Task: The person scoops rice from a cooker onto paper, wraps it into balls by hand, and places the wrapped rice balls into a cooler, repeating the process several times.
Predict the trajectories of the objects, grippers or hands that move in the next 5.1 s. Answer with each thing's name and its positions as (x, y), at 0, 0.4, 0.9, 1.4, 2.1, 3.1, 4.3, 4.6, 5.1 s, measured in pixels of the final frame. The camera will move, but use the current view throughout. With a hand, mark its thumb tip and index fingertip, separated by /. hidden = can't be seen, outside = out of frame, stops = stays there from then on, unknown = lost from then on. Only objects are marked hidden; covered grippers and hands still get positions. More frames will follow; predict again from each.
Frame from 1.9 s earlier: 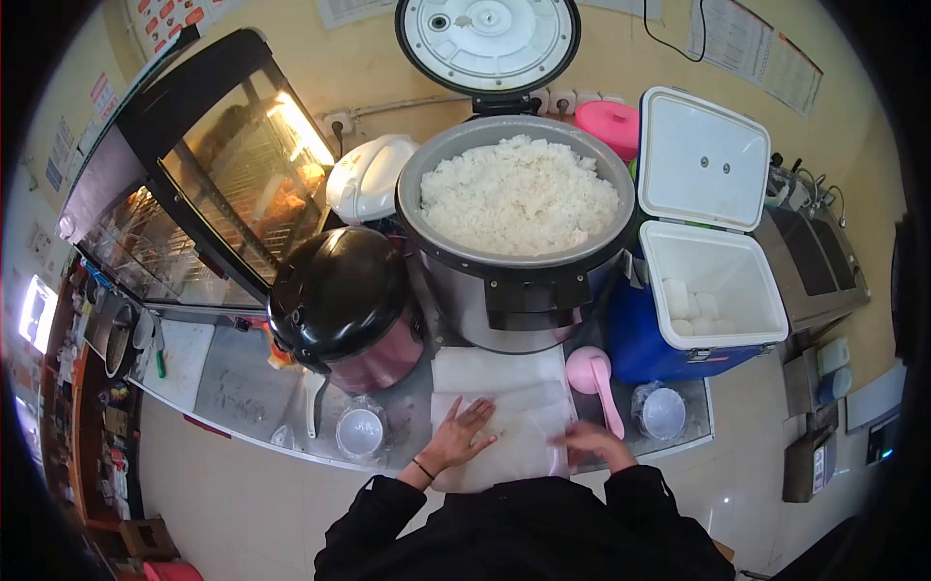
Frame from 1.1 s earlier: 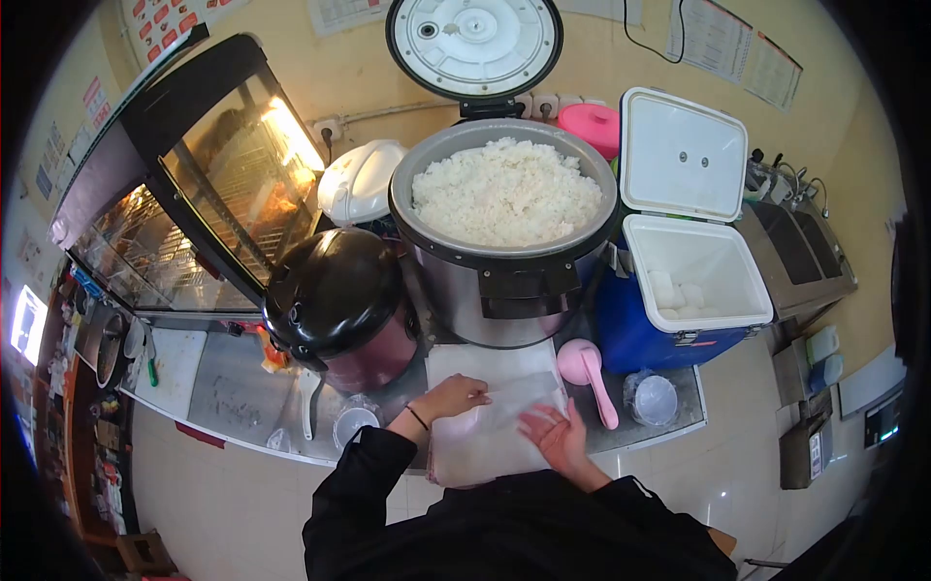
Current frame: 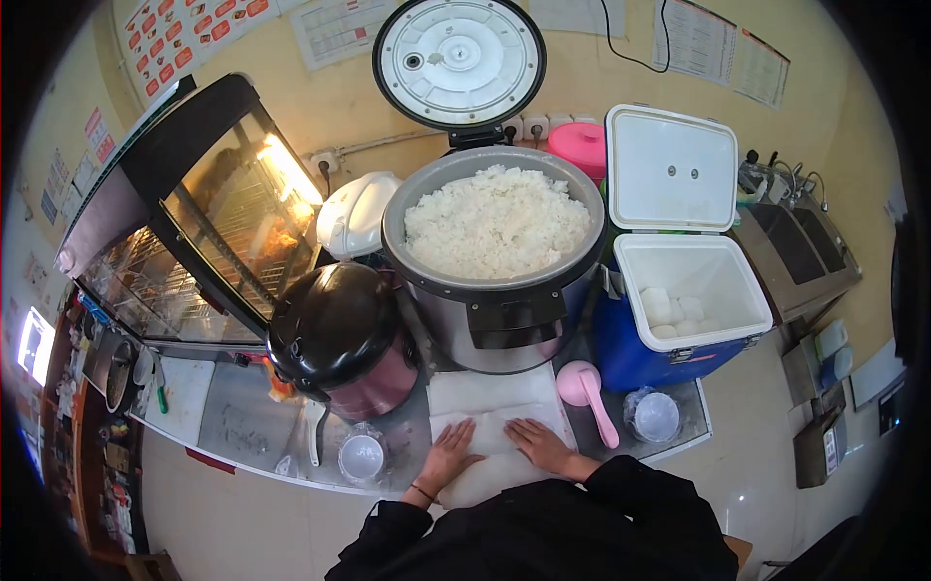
pink rice scoop: (585, 391) (585, 391) (585, 391) (585, 391) (585, 391) (585, 391) (562, 169) (539, 194) (514, 227)
white paper rice wrapper: (493, 433) (487, 431) (487, 434) (487, 419) (609, 373) (676, 306) hidden hidden hidden
left hand: (482, 454)/(472, 423) (458, 440)/(456, 426) (465, 450)/(461, 428) (461, 429)/(463, 409) (606, 415)/(600, 368) (545, 437)/(534, 417) (483, 490)/(472, 457) (474, 488)/(465, 455) (463, 447)/(456, 416)
right hand: (517, 450)/(506, 431) (516, 423)/(515, 414) (513, 444)/(510, 421) (505, 398)/(489, 416) (616, 348)/(601, 341) (676, 301)/(678, 294) (588, 180)/(590, 159) (553, 195)/(552, 185) (543, 220)/(541, 214)

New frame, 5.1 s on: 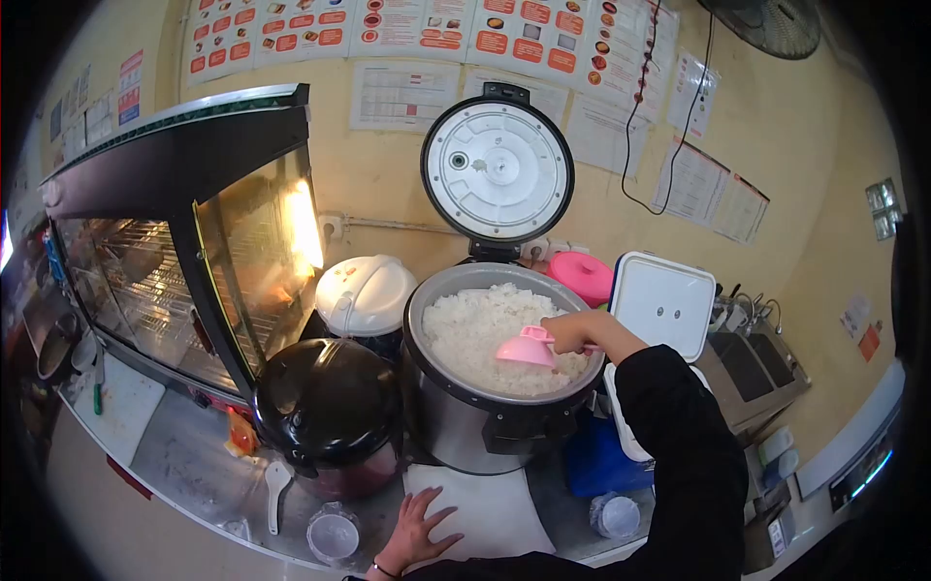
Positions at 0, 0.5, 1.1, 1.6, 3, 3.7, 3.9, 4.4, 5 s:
pink rice scoop: (531, 347) (510, 365) (517, 363) (595, 380) (483, 523) (547, 496) (553, 486) stops
portion of white rice: hidden hidden (512, 363) (588, 376) hidden (485, 528) (485, 528) (485, 528) hidden
left hand: (460, 538)/(456, 510) (519, 463)/(474, 408) (505, 467)/(465, 415) (458, 554)/(443, 522) (448, 567)/(425, 522) (456, 559)/(426, 519) (462, 562)/(444, 531) (448, 542)/(433, 514) (488, 542)/(489, 519)
right hand: (564, 347)/(558, 339) (542, 380)/(518, 369) (544, 369)/(534, 354) (610, 414)/(607, 417) (503, 536)/(502, 513) (555, 513)/(568, 490) (551, 506)/(563, 482) (511, 499)/(504, 483) (518, 502)/(522, 495)

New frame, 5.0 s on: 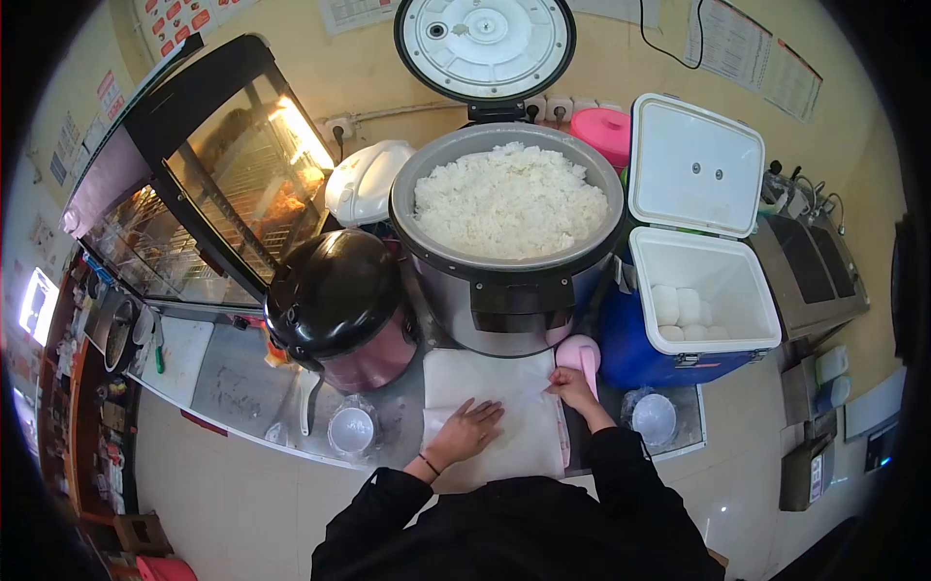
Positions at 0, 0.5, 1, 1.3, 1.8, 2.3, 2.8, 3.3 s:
white paper rice wrapper: (498, 420) (495, 442) (494, 444) (495, 440) (490, 424) (489, 421) (492, 421) (490, 413)
left hand: (499, 437)/(502, 410) (488, 450)/(493, 418) (500, 450)/(488, 427) (492, 429)/(487, 425) (486, 412)/(486, 393) (467, 448)/(466, 433) (468, 443)/(468, 429) (469, 437)/(465, 416)
right hand: (545, 390)/(549, 382) (547, 461)/(555, 462) (548, 419)/(540, 418) (543, 429)/(528, 422) (517, 437)/(497, 421) (530, 429)/(518, 417) (520, 418)/(509, 409) (499, 416)/(502, 410)

